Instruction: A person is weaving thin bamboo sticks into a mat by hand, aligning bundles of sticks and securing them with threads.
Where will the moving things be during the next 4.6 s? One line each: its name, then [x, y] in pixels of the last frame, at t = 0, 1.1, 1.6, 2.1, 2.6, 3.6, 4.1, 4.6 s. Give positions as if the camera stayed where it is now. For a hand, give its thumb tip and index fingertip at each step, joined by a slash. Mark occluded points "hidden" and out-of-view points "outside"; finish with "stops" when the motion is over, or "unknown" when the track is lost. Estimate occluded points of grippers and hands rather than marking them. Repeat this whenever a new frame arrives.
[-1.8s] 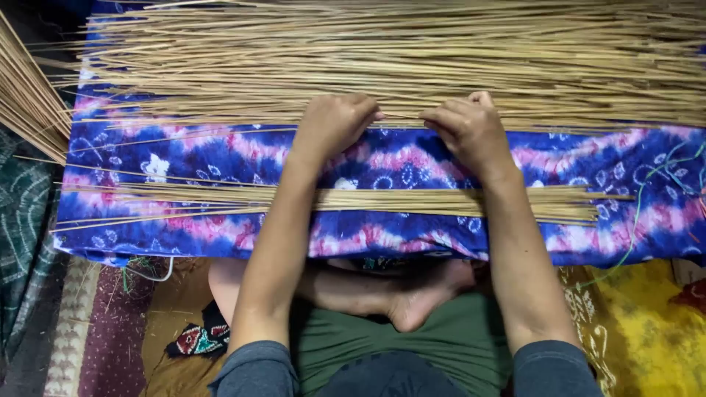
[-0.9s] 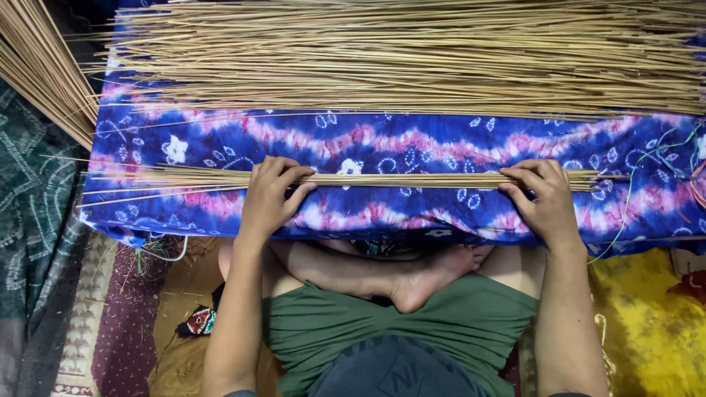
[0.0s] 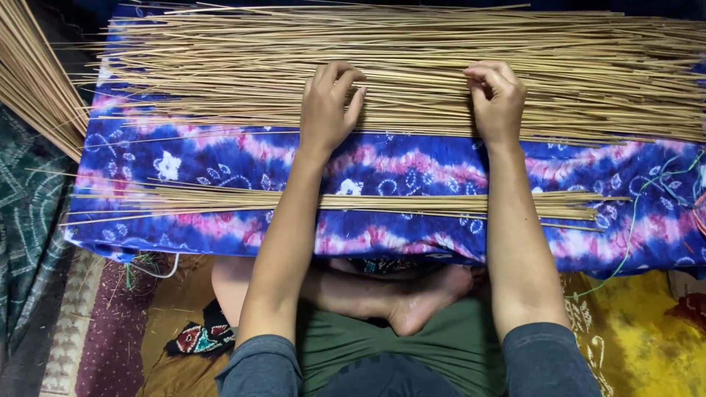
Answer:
thin bamboo stick: hidden hidden [458, 76] [488, 34] [359, 112] [353, 121] [354, 117] [359, 117]
left hand: [362, 89]/[361, 79] [364, 90]/[361, 77] [363, 92]/[365, 82] [370, 98]/[370, 84] [398, 113]/[399, 89] [387, 122]/[385, 119] [384, 117]/[380, 117] [382, 117]/[378, 117]
right hand: [473, 82]/[464, 72] [449, 82]/[456, 77] [470, 65]/[469, 72] [525, 52]/[515, 51] [427, 104]/[425, 101] [426, 119]/[422, 116] [433, 110]/[434, 109] [425, 111]/[426, 110]

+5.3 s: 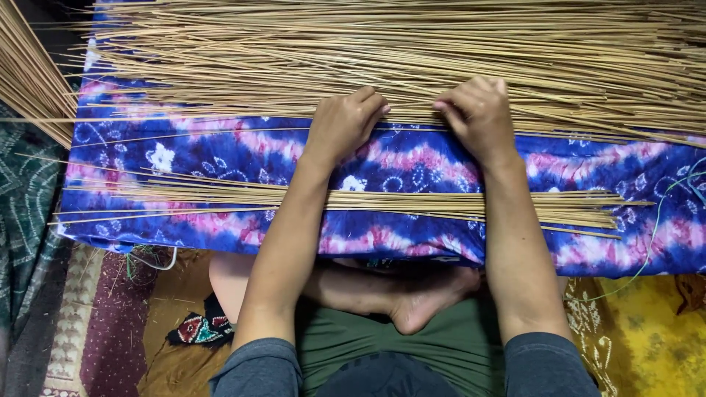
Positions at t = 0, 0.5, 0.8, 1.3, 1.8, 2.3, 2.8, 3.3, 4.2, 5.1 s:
thin bamboo stick: [364, 108] [364, 109] [363, 109] [369, 108] [368, 103] [370, 105] [373, 107] [374, 104] [377, 104] [380, 107]
right hand: [438, 103]/[439, 103] [420, 105]/[422, 102] [425, 109]/[423, 107] [425, 108]/[424, 106] [447, 100]/[447, 100] [436, 101]/[434, 101] [418, 108]/[416, 107] [442, 102]/[442, 100] [425, 98]/[424, 99] [419, 106]/[420, 104]

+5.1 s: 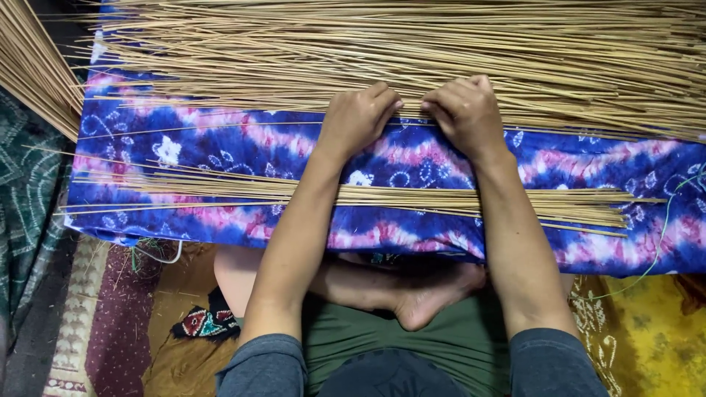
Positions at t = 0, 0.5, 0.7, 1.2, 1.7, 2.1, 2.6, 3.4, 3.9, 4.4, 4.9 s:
thin bamboo stick: [386, 104] [388, 104] [391, 104] [389, 102] [389, 103] [394, 106] [394, 102] [401, 106] stops
right hand: [425, 103]/[426, 101] [444, 102]/[444, 103] [433, 100]/[440, 100] [447, 103]/[449, 102] [444, 107]/[442, 103] [431, 110]/[430, 108] [438, 106]/[439, 103] [424, 107]/[422, 106] [416, 108]/[419, 109] [428, 99]/[429, 101] [430, 102]/[431, 103]

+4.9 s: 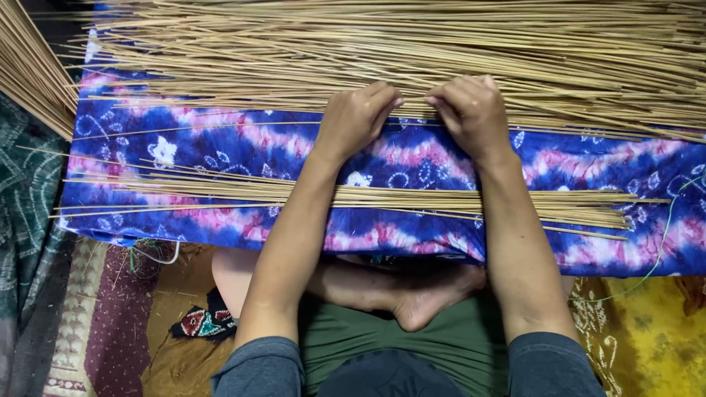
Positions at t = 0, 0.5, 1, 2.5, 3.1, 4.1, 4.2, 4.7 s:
thin bamboo stick: [402, 99] [405, 101] [407, 105] [406, 87] [406, 85] [403, 100] [402, 94] [400, 92]
left hand: [396, 102]/[395, 103] [401, 105]/[400, 106] [400, 107]/[400, 108] [384, 83]/[394, 83] [393, 85]/[390, 80] [399, 104]/[398, 102] [388, 95]/[387, 96] [387, 95]/[386, 94]
right hand: [431, 97]/[432, 97] [423, 102]/[423, 102] [416, 109]/[415, 106] [441, 92]/[441, 92] [440, 85]/[442, 86] [426, 106]/[424, 103] [442, 99]/[439, 98] [451, 92]/[452, 92]

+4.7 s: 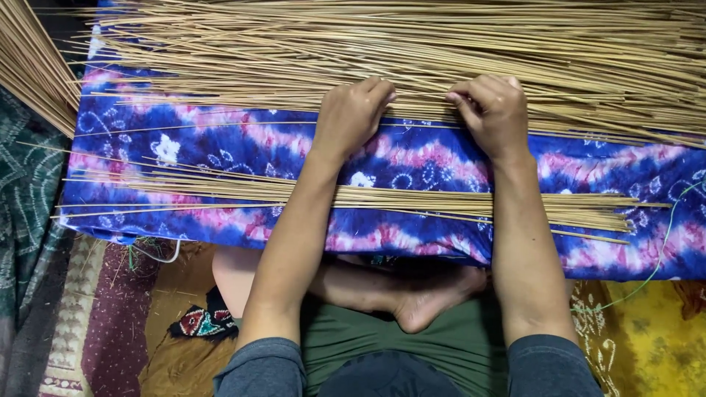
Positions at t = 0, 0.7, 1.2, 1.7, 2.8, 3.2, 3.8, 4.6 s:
thin bamboo stick: [402, 95] [395, 101] [390, 100] [385, 103] [370, 112] [369, 112] [366, 103] [360, 106]
left hand: [388, 98]/[387, 97] [399, 104]/[395, 104] [395, 103]/[392, 102] [397, 105]/[390, 107] [401, 111]/[398, 112] [400, 112]/[396, 113] [394, 106]/[390, 106] [403, 106]/[396, 99]
right hand: [452, 96]/[452, 95] [435, 104]/[437, 102] [447, 102]/[448, 102] [445, 105]/[448, 103] [427, 107]/[428, 106] [423, 111]/[424, 110] [445, 103]/[448, 103] [426, 105]/[429, 103]

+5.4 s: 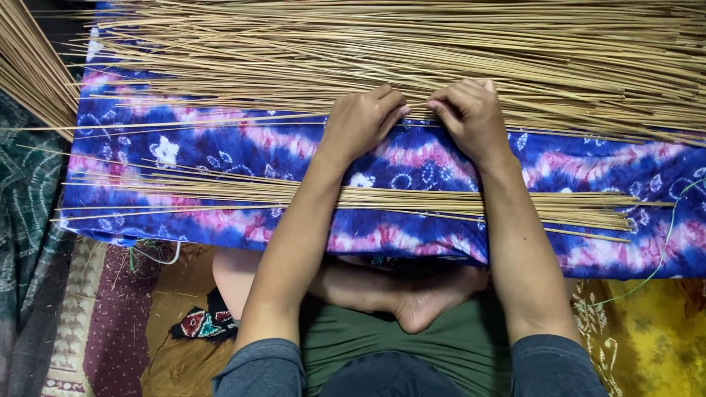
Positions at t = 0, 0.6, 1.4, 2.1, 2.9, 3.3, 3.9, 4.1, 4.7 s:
thin bamboo stick: [353, 112] [354, 106] [363, 99] [388, 96] [406, 97] [409, 97] [399, 91] [388, 145] hidden
left hand: [400, 108]/[397, 108] [402, 105]/[396, 98] [401, 95]/[394, 93] [393, 93]/[386, 93] [398, 97]/[392, 96] [401, 98]/[394, 99] [302, 85]/[300, 82] [265, 145]/[258, 141] [323, 200]/[315, 185]
right hand: [431, 101]/[434, 101] [433, 100]/[436, 99] [454, 85]/[455, 85] [465, 83]/[463, 84] [459, 86]/[455, 90] [449, 93]/[446, 96] [514, 91]/[516, 93] [530, 152]/[527, 150] [473, 207]/[482, 186]

